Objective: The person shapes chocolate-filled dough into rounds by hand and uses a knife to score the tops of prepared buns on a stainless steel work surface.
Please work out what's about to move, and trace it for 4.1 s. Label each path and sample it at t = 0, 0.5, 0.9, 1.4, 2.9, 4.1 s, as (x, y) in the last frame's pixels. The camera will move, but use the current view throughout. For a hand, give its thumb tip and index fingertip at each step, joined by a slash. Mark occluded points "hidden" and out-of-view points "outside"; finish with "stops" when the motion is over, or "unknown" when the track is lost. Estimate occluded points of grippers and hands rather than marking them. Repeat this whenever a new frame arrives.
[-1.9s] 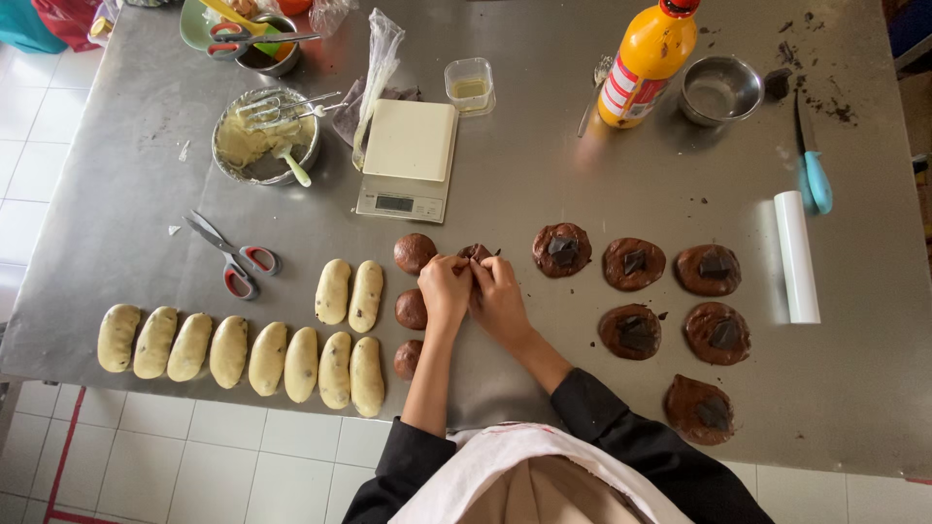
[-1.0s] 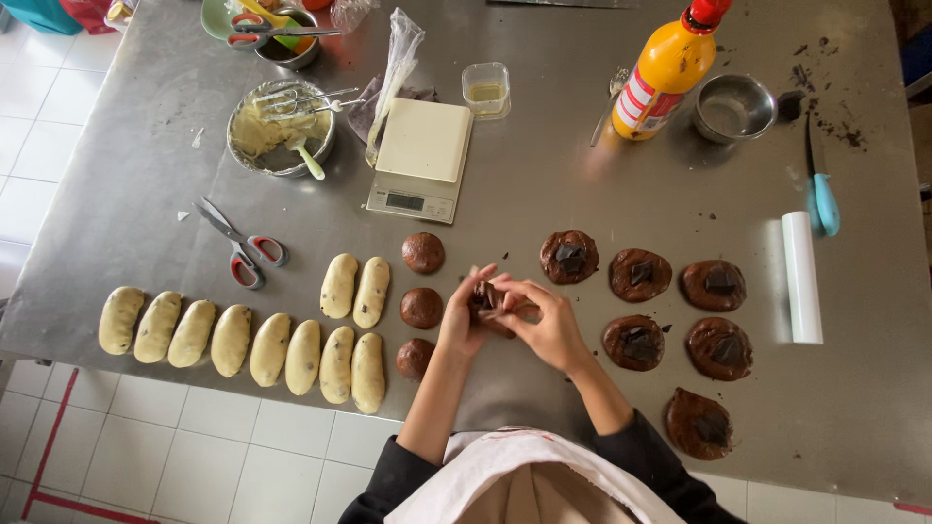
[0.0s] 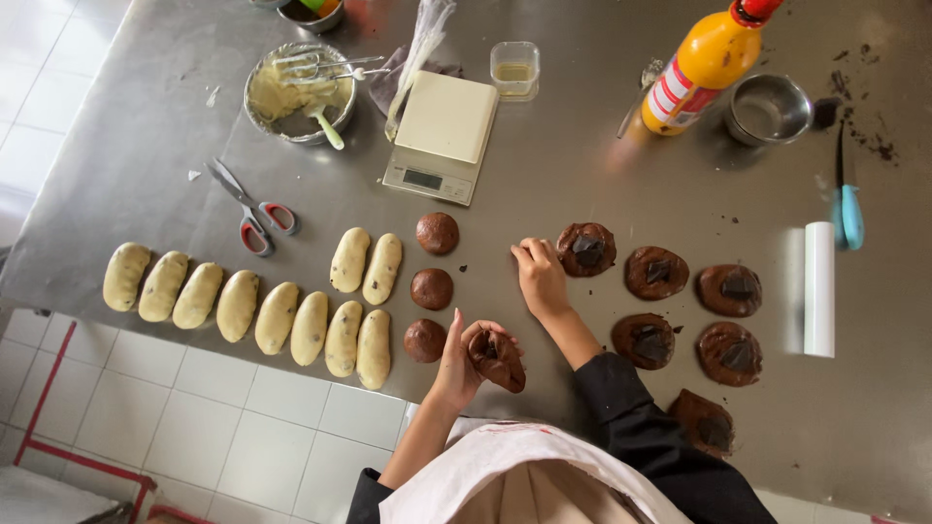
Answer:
chocolate-filled brown dough piece: (497, 358) (487, 361) (488, 361) (490, 405) (562, 343) (546, 349)
left hand: (454, 311)/(498, 333) (443, 314)/(489, 334) (445, 313)/(490, 332) (460, 342)/(489, 361) (585, 378)/(569, 330) (536, 308)/(551, 296)
right hand: (520, 255)/(515, 247) (466, 274)/(463, 267) (494, 290)/(489, 284) (481, 391)/(472, 386) (568, 355)/(564, 327) (602, 375)/(605, 309)

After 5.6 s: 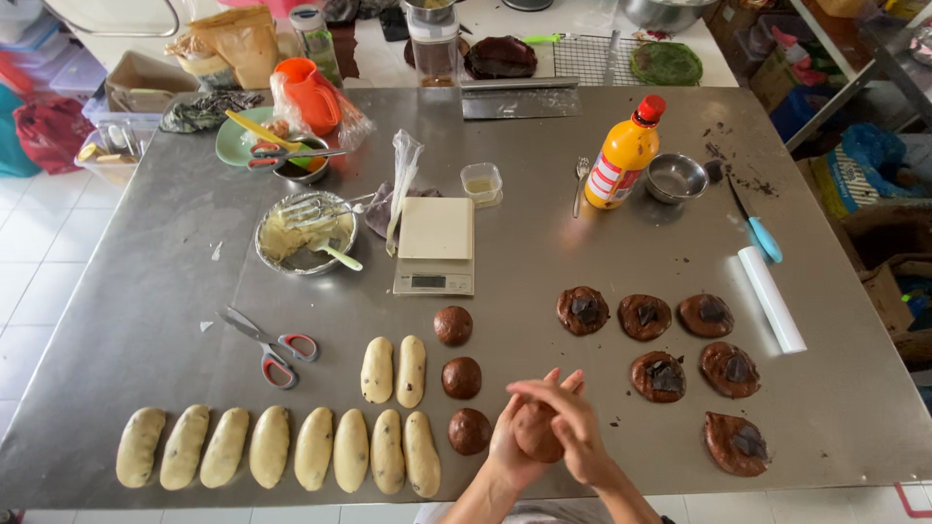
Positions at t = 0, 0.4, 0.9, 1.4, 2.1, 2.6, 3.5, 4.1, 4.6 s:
chocolate-filled brown dough piece: (537, 431) (554, 398) (576, 411) (562, 400) (580, 393) (573, 390) (488, 322) (497, 315) (497, 315)
left hand: (517, 391)/(558, 371) (517, 359)/(545, 327) (528, 369)/(566, 341) (528, 351)/(567, 321) (512, 359)/(557, 329) (549, 352)/(582, 330) (384, 407)/(390, 384) (591, 374)/(584, 359) (628, 352)/(621, 348)
right hand: (562, 421)/(522, 395) (575, 394)/(553, 372) (616, 391)/(556, 386) (590, 396)/(559, 369) (572, 380)/(562, 377) (600, 386)/(561, 356) (488, 303)/(486, 295) (654, 335)/(656, 325) (668, 367)/(670, 360)

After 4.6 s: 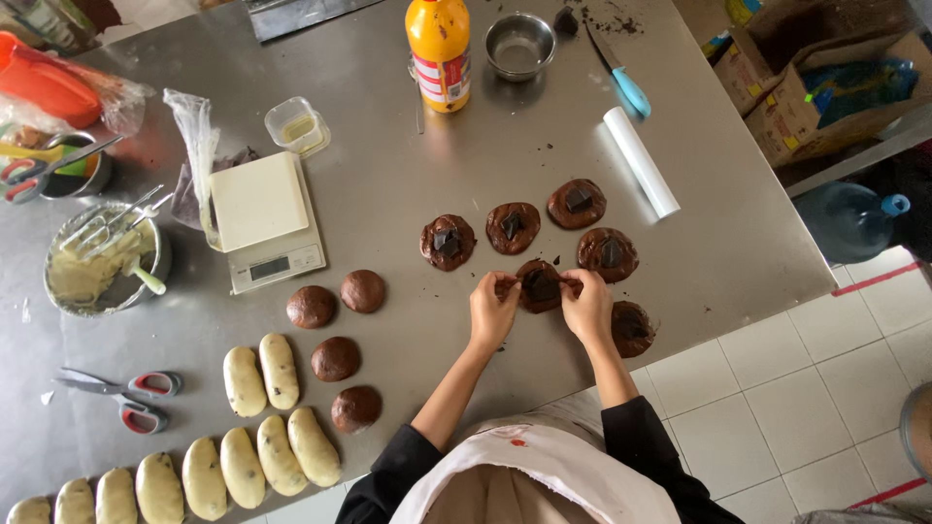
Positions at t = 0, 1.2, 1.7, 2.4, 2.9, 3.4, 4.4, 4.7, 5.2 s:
chocolate-filled brown dough piece: (539, 285) (509, 304) (503, 305) (512, 303) (510, 301) (513, 301) (482, 350) (477, 354) (462, 341)
left hand: (518, 283)/(512, 279) (473, 301)/(466, 291) (482, 307)/(475, 294) (487, 305)/(483, 296) (490, 302)/(487, 291) (512, 308)/(501, 295) (484, 311)/(492, 319) (475, 325)/(479, 323) (433, 309)/(447, 291)
right hand: (564, 284)/(565, 276) (527, 268)/(530, 265) (506, 304)/(511, 298) (539, 281)/(537, 278) (515, 307)/(523, 289) (526, 308)/(529, 299) (487, 335)/(484, 317) (480, 339)/(474, 322) (465, 374)/(465, 318)

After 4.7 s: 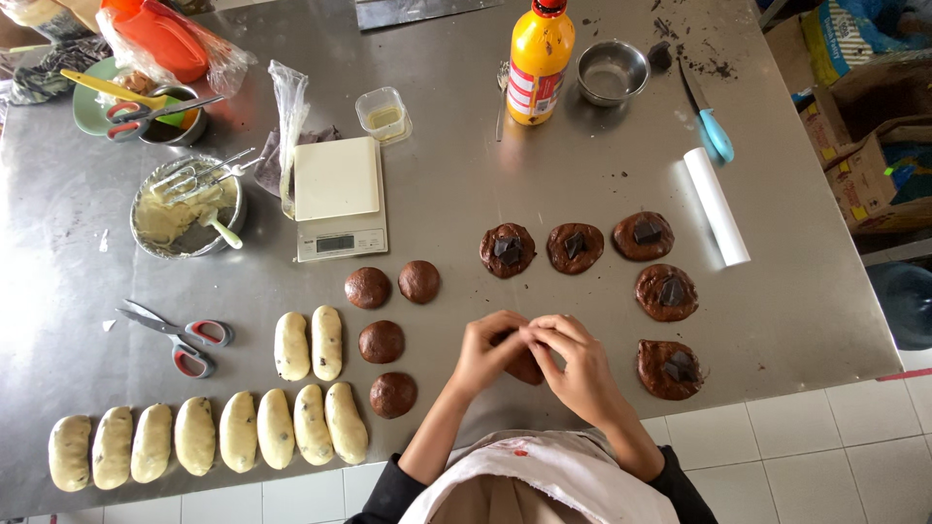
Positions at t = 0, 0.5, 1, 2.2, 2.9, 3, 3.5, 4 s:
chocolate-filled brown dough piece: (524, 358) (510, 343) (529, 359) (523, 354) (502, 358) (501, 357) (487, 358) (503, 365)
left hand: (526, 330)/(528, 329) (486, 307)/(501, 292) (551, 394)/(537, 339) (509, 320)/(496, 277) (487, 321)/(501, 289) (479, 325)/(499, 290) (469, 306)/(489, 272) (472, 328)/(493, 341)
right hand: (531, 344)/(529, 325) (511, 376)/(520, 321) (524, 356)/(524, 349) (561, 347)/(539, 295) (525, 351)/(491, 321) (497, 350)/(487, 331) (510, 362)/(492, 321) (547, 373)/(544, 291)

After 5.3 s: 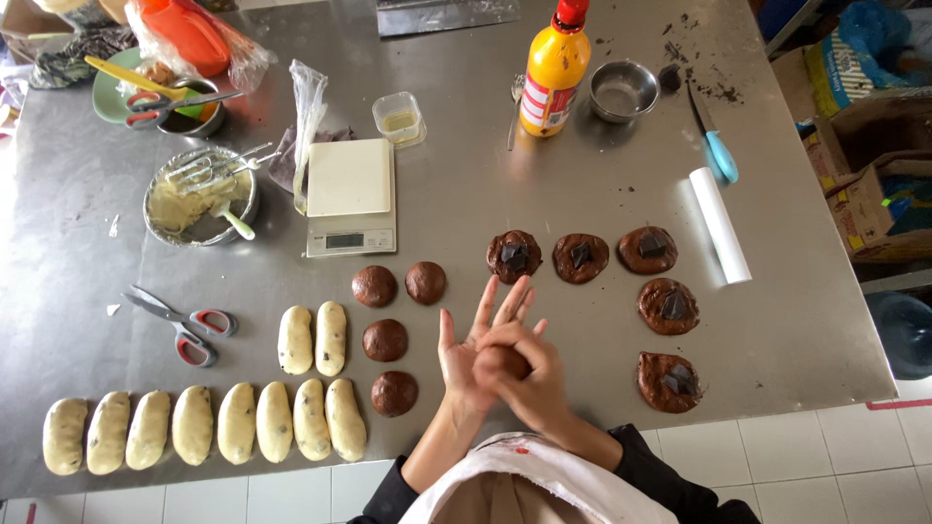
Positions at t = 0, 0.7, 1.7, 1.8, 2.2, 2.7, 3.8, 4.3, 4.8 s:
chocolate-filled brown dough piece: (499, 367) (507, 371) (508, 336) (493, 329) (428, 334) (442, 325) stops
chocolate-filled brown dough piece: (668, 383) (668, 383) (668, 383) (668, 383) (668, 383) (668, 383) (680, 362) (675, 371) (642, 345)
left hand: (439, 308)/(494, 274) (454, 318)/(513, 294) (364, 333)/(379, 302) (329, 357)/(335, 323) (363, 369)/(353, 348) (444, 340)/(431, 311) (654, 371)/(651, 358) (658, 370)/(652, 358) (594, 332)/(594, 317)
right hand: (486, 362)/(486, 341) (511, 352)/(493, 343) (519, 316)/(504, 320) (478, 331)/(484, 307) (417, 359)/(423, 307) (501, 350)/(502, 321) (703, 366)/(701, 357) (669, 375)/(691, 368) (684, 309)/(692, 296)

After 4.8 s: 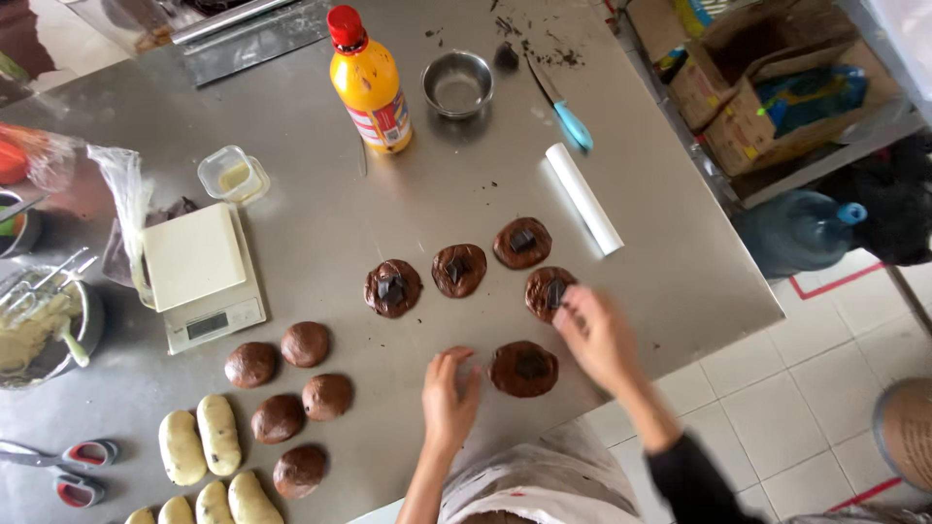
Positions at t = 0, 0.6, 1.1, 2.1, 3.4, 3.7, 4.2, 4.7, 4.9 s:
knife with light blue handle: (558, 106) (514, 134) outside (584, 51) (582, 98) (600, 99) (592, 300) (584, 358) (592, 354)
dark chocolate shavings: (553, 55) (553, 55) (553, 55) (558, 66) (559, 68) (564, 73) (542, 294) (529, 360) (533, 360)
left hand: (474, 368)/(470, 352) (529, 165)/(526, 155) (576, 99)/(570, 83) (514, 88)/(513, 61) (557, 74)/(555, 63) (558, 84)/(560, 68) (541, 300)/(534, 285) (533, 378)/(524, 361) (528, 380)/(520, 365)
right hand: (560, 316)/(567, 298) (522, 162)/(528, 145) (587, 1)/outside (603, 44)/(590, 37) (599, 100)/(594, 91) (618, 102)/(614, 89) (613, 303)/(596, 285) (608, 364)/(591, 348) (614, 363)/(598, 347)

